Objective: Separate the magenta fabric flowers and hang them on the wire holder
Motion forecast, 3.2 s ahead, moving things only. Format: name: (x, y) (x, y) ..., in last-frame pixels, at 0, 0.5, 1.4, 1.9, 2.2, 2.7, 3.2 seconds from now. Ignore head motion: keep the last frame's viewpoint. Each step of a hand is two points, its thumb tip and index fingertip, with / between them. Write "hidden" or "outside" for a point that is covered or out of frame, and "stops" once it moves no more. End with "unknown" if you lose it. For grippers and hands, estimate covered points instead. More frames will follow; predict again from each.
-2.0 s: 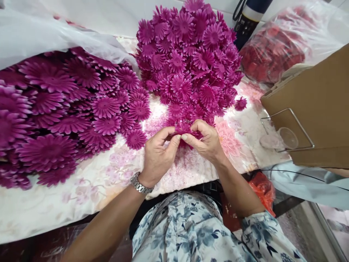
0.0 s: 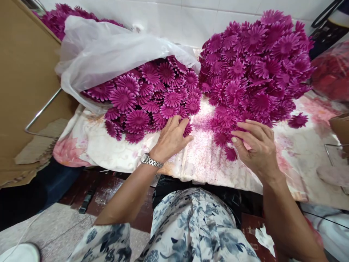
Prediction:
magenta fabric flower: (187, 129) (191, 126) outside outside outside (231, 134) (221, 124)
left hand: (191, 134)/(190, 122) (188, 124)/(194, 123) (224, 136)/(229, 130) (220, 135)/(229, 132) (221, 135)/(231, 131) (229, 110)/(248, 123) (224, 104)/(227, 116)
right hand: (234, 139)/(232, 134) (245, 147)/(242, 141) outside outside outside (241, 134)/(237, 136) (233, 134)/(228, 123)

